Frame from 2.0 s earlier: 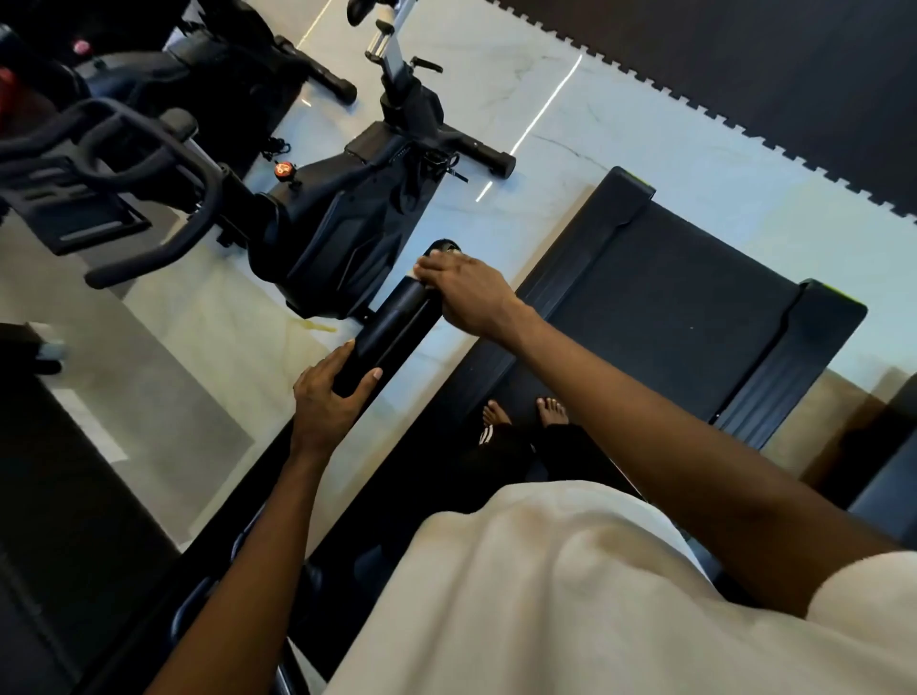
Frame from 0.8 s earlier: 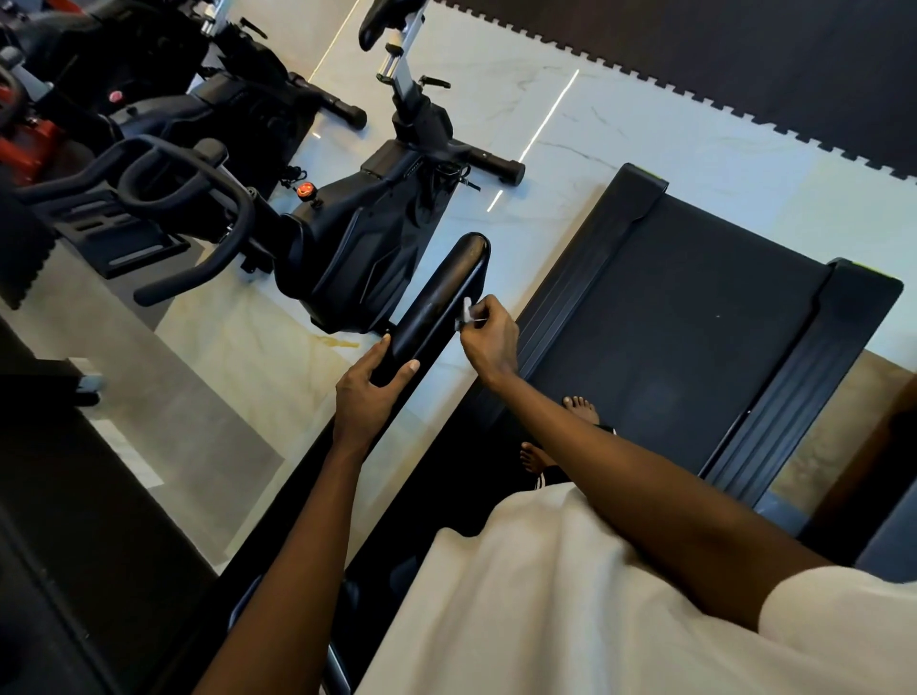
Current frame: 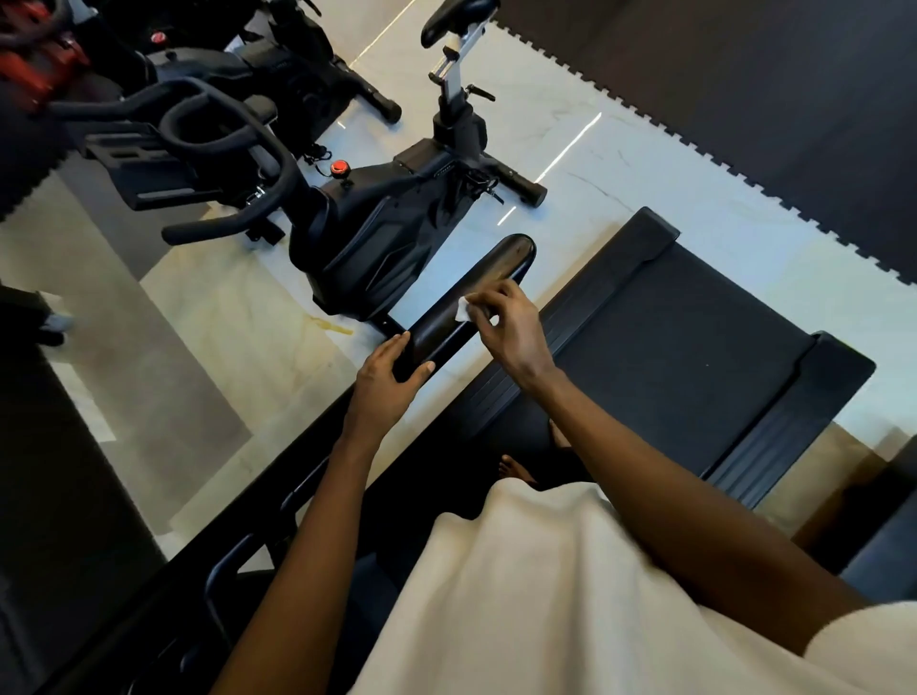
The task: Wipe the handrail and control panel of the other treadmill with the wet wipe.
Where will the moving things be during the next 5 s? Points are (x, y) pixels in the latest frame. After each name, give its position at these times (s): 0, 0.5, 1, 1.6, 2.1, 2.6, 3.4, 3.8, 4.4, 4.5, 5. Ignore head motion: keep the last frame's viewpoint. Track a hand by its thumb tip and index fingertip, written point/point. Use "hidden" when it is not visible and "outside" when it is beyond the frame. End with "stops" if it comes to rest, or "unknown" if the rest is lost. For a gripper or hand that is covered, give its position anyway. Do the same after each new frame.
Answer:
white wet wipe: (464, 308) (449, 317) (458, 293) hidden hidden hidden hidden (476, 295) (415, 349) (388, 376) (398, 376)
left hand: (431, 364)/(406, 335) (409, 387)/(385, 358) (408, 388)/(382, 354) (405, 385)/(378, 357) (406, 384)/(378, 356) (406, 385)/(378, 357) (408, 383)/(381, 356) (394, 407)/(362, 379) (358, 440)/(327, 414) stops
right hand: (471, 307)/(468, 300) (450, 316)/(453, 310) (467, 290)/(470, 292) (407, 321)/(424, 329) (403, 320)/(426, 324) (444, 289)/(448, 289) (490, 276)/(485, 267) (485, 294)/(477, 290) (421, 339)/(427, 347) (388, 370)/(392, 377) (399, 384)/(396, 376)

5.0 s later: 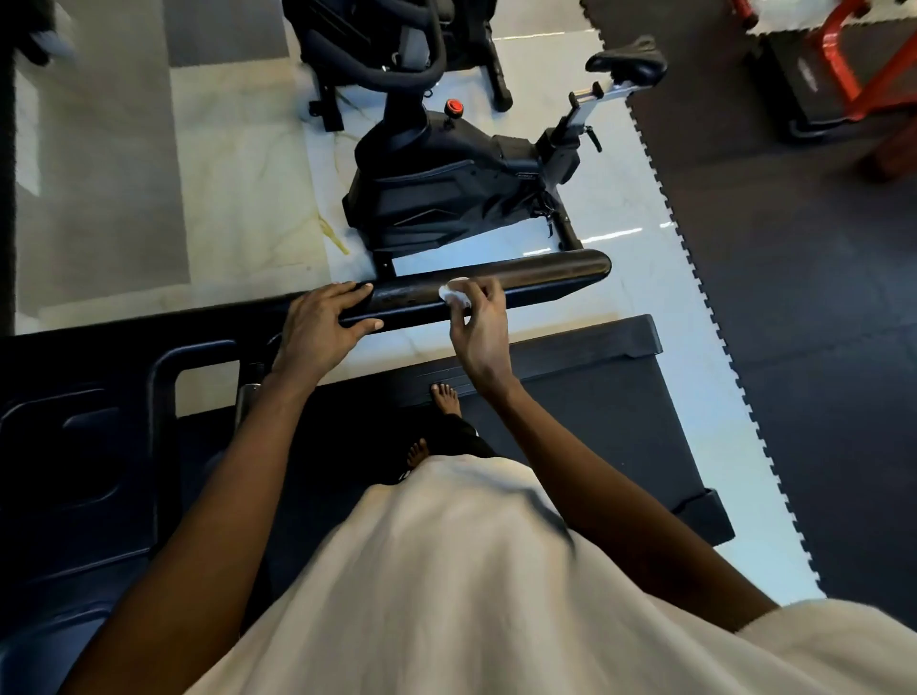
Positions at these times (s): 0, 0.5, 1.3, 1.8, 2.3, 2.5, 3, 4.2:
white wet wipe: (453, 291) (470, 317) (465, 324) (445, 302) (418, 301) (416, 282) (422, 268) hidden
left hand: (378, 326)/(365, 288) (390, 322)/(382, 285) (388, 321)/(380, 285) (389, 320)/(375, 281) (389, 319)/(364, 280) (392, 309)/(361, 280) (386, 299)/(356, 298) (404, 305)/(353, 305)
right hand: (451, 298)/(449, 290) (468, 313)/(471, 313) (468, 316)/(467, 313) (445, 306)/(438, 296) (443, 298)/(422, 292) (446, 289)/(412, 286) (440, 265)/(416, 271) (424, 258)/(416, 283)

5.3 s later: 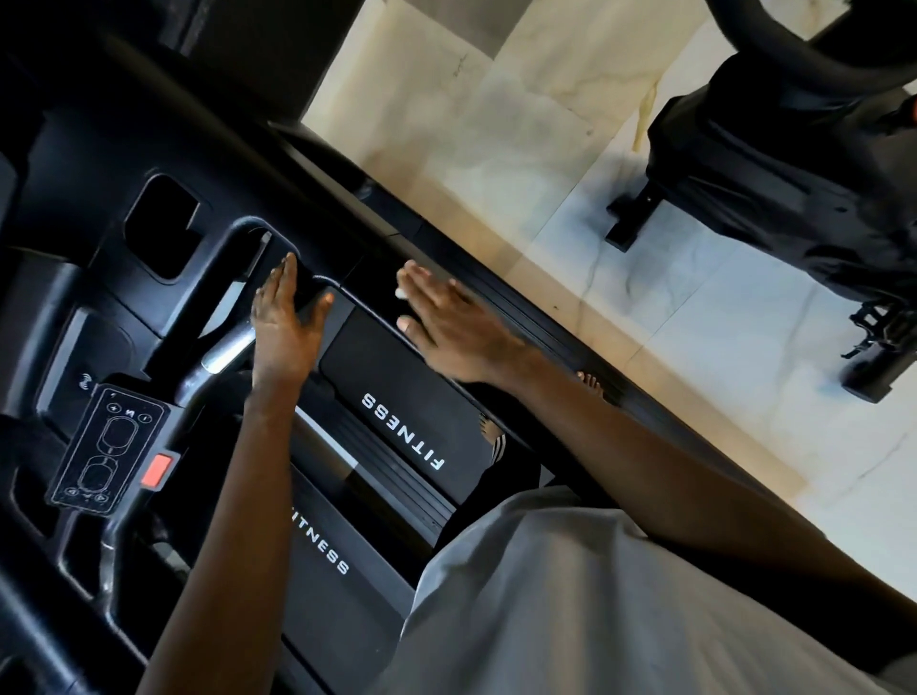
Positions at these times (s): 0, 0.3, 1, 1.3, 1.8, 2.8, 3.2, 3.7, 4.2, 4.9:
white wet wipe: (401, 292) (389, 296) (363, 304) (377, 319) (408, 347) (412, 353) (391, 337) (334, 299) (303, 256) (302, 264)
left hand: (328, 296)/(290, 263) (322, 288)/(293, 261) (307, 302)/(278, 273) (302, 307)/(276, 267) (276, 341)/(259, 300) (277, 346)/(256, 301) (241, 354)/(227, 314) (242, 346)/(231, 311) (252, 341)/(239, 311) (273, 313)/(264, 287)
right hand: (409, 313)/(414, 272) (420, 255)/(424, 253) (394, 340)/(370, 286) (419, 359)/(395, 336) (446, 381)/(405, 356) (426, 408)/(414, 349) (410, 357)/(384, 321) (365, 316)/(326, 282) (334, 278)/(295, 239) (313, 293)/(300, 242)

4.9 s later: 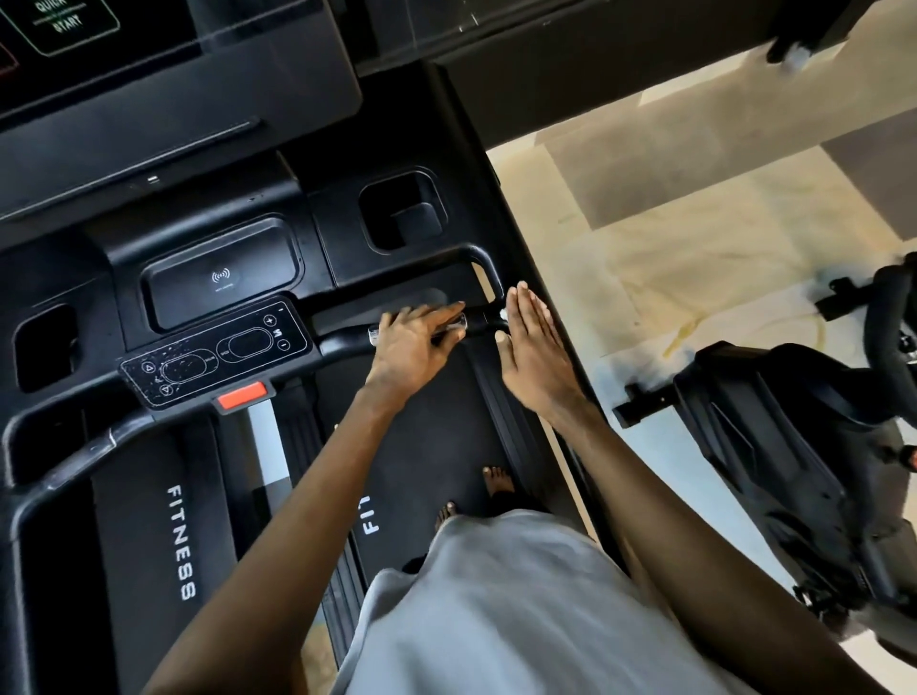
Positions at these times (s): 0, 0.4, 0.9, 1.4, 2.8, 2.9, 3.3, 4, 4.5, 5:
white wet wipe: (510, 308) (513, 306) (497, 312) (437, 327) (472, 327) (477, 324) (414, 356) (279, 366) (249, 361) (247, 318)
left hand: (458, 329)/(456, 303) (423, 336)/(416, 305) (370, 354)/(358, 315) (338, 367)/(327, 327) (309, 373)/(274, 290) (302, 373)/(269, 291) (253, 388)/(208, 309) (186, 420)/(105, 350) (172, 429)/(153, 396) (167, 429)/(150, 396)
right hand: (504, 334)/(518, 292) (497, 341)/(505, 297) (465, 354)/(475, 304) (449, 337)/(434, 305) (475, 321)/(484, 320) (482, 321)/(483, 324) (409, 352)/(412, 349) (285, 366)/(284, 360) (259, 389)/(253, 352) (217, 368)/(256, 313)

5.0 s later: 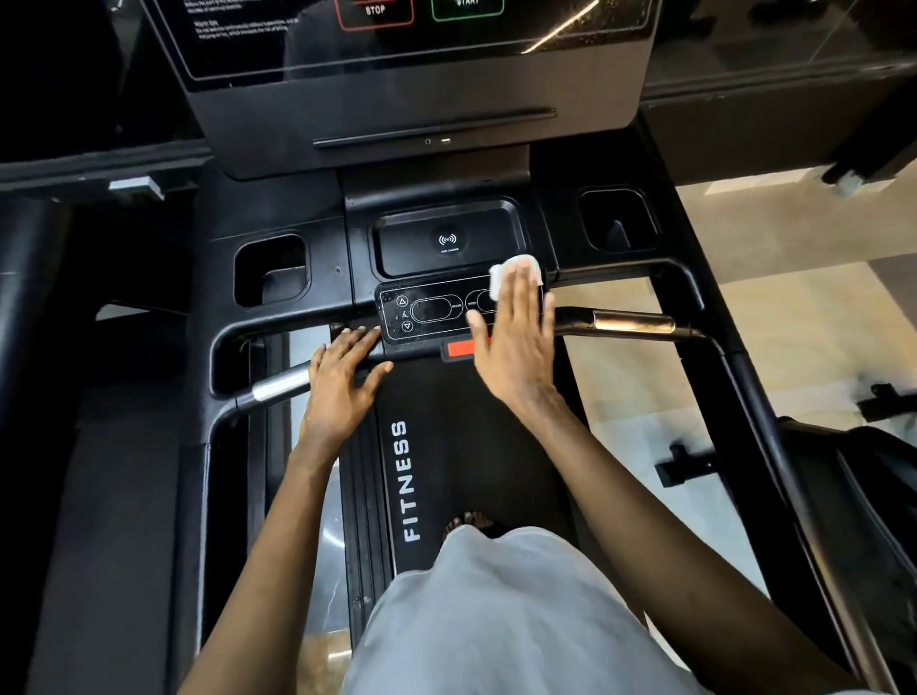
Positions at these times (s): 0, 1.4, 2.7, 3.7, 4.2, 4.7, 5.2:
white wet wipe: (514, 275) (492, 322) (407, 314) (287, 377) (219, 393) (254, 391) (343, 353)
left hand: (387, 366)/(375, 332) (345, 371)/(340, 337) (304, 389)/(299, 359) (227, 444)/(186, 409) (222, 458)/(172, 426) (241, 421)/(229, 389) (257, 400)/(253, 376)
right hand: (475, 314)/(515, 274) (496, 334)/(492, 319) (409, 330)/(402, 315) (289, 386)/(283, 375) (220, 397)/(219, 389) (267, 395)/(261, 386) (340, 351)/(337, 340)

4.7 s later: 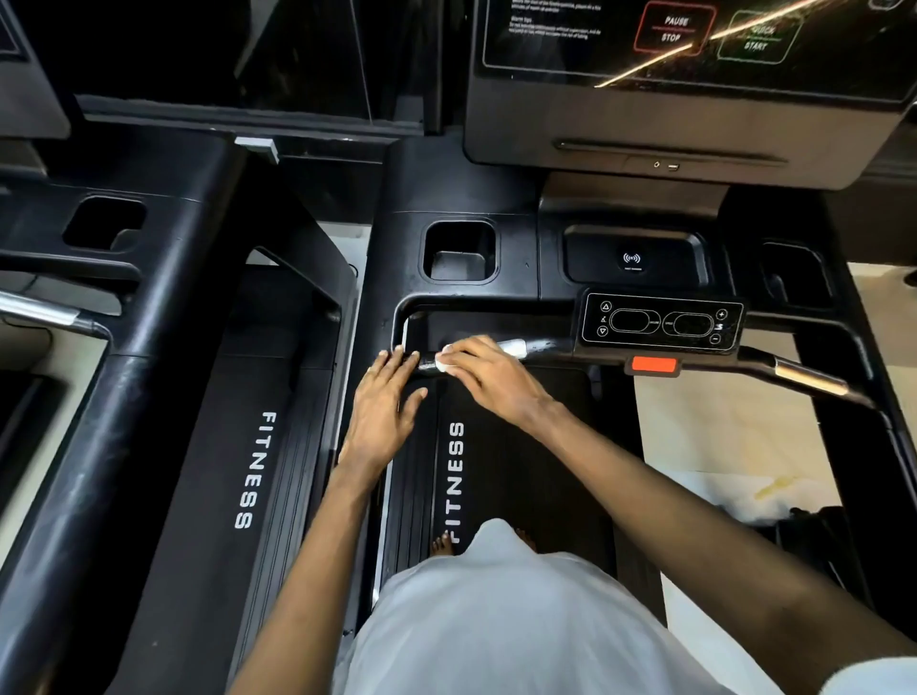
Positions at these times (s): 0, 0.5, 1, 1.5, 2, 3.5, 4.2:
white wet wipe: (444, 360) (539, 343) (494, 285) (522, 247) (521, 214) (567, 271) (597, 279)
left hand: (423, 385)/(413, 353) (439, 369)/(435, 345) (450, 314)/(440, 285) (501, 286)/(486, 263) (527, 286)/(504, 251) (530, 282)/(512, 244) (535, 280)/(512, 248)
right hand: (458, 366)/(449, 357) (539, 341)/(532, 330) (511, 284)/(500, 281) (538, 248)/(525, 240) (539, 218)/(526, 215) (570, 277)/(566, 275) (595, 294)/(592, 283)

